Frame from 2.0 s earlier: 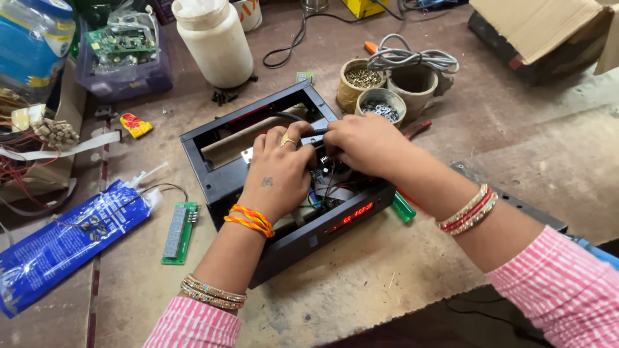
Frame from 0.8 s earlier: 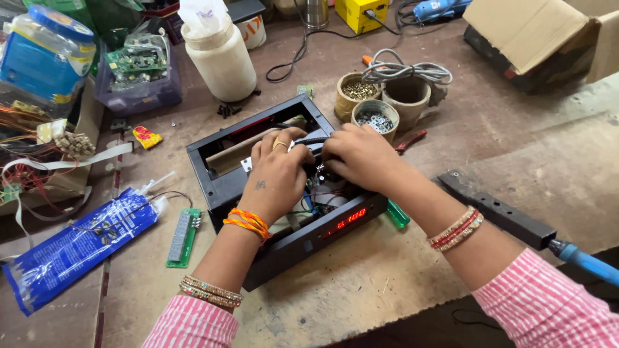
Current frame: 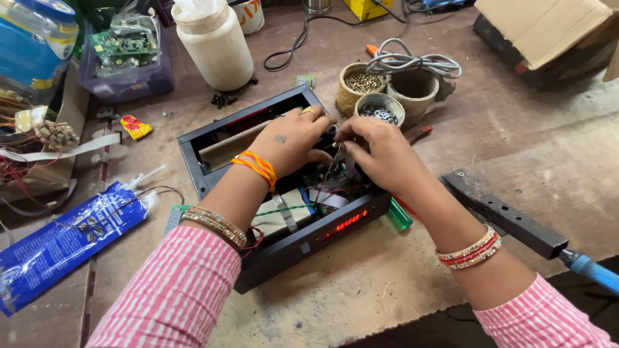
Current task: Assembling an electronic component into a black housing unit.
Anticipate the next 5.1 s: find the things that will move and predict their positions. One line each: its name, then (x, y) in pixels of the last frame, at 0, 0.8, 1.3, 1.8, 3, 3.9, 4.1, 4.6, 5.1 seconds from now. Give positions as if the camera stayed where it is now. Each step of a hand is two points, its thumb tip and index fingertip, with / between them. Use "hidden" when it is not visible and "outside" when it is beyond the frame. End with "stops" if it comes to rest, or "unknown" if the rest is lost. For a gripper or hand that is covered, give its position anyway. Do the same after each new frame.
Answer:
black housing unit: (285, 186) (285, 186) (285, 186) (285, 186) (285, 186) (285, 186) (279, 183) (284, 208) (276, 212)
left hand: (328, 163)/(332, 124) (333, 149)/(319, 130) (325, 140)/(318, 126) (328, 142)/(315, 123) (324, 141)/(314, 118) (317, 130)/(302, 115) (301, 227)/(290, 214) (297, 275)/(281, 262) (295, 276)/(277, 258)
right hand: (346, 146)/(341, 136) (347, 161)/(338, 158) (342, 156)/(328, 155) (342, 154)/(333, 153) (341, 156)/(335, 154) (342, 156)/(332, 153) (364, 167)/(360, 144) (372, 244)/(368, 188) (371, 250)/(376, 198)

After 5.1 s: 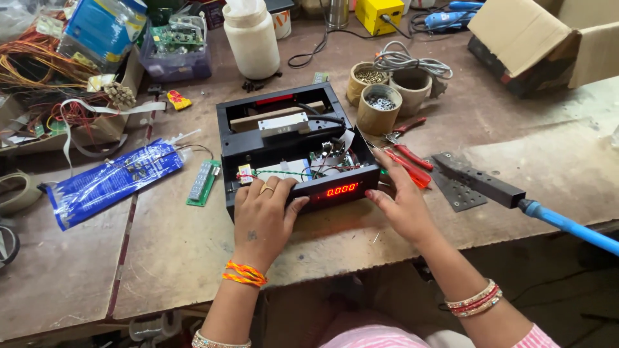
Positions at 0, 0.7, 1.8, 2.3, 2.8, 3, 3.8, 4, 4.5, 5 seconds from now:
black housing unit: (294, 150) (299, 153) (301, 147) (307, 144) (307, 144) (307, 144) (278, 167) (299, 166) (275, 159) (297, 151)
green display circuit board: (203, 182) hidden (190, 154) (173, 169) stops
green display circuit board: (321, 77) (321, 77) (321, 77) (321, 77) (326, 37) (284, 16) (210, 155) (193, 146) (181, 174) (275, 171)
left hand: (305, 197)/(292, 183) (220, 158)/(214, 149) (198, 168)/(178, 153) (307, 72)/(300, 69) (319, 56)/(312, 44) (284, 37)/(269, 19) (205, 170)/(195, 177) (201, 160)/(194, 167) (204, 179)/(199, 177) (268, 186)/(261, 173)
right hand: (369, 194)/(376, 151) (373, 188)/(388, 152) (353, 187)/(339, 191) (353, 231)/(339, 220) (373, 253)/(356, 263) (368, 198)/(369, 183) (370, 160)/(356, 152) (365, 151)/(360, 133) (361, 162)/(355, 137) (333, 221)/(322, 198)

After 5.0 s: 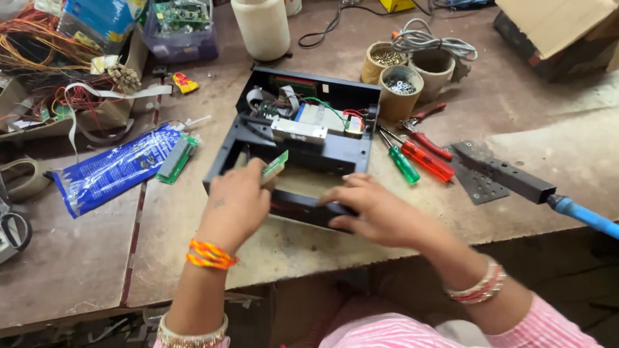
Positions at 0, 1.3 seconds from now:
black housing unit: (296, 147) (296, 164)
green display circuit board: (274, 168) (270, 150)
left hand: (266, 183)/(259, 170) (281, 156)/(290, 146)
right hand: (335, 220)/(323, 196) (338, 197)/(331, 183)

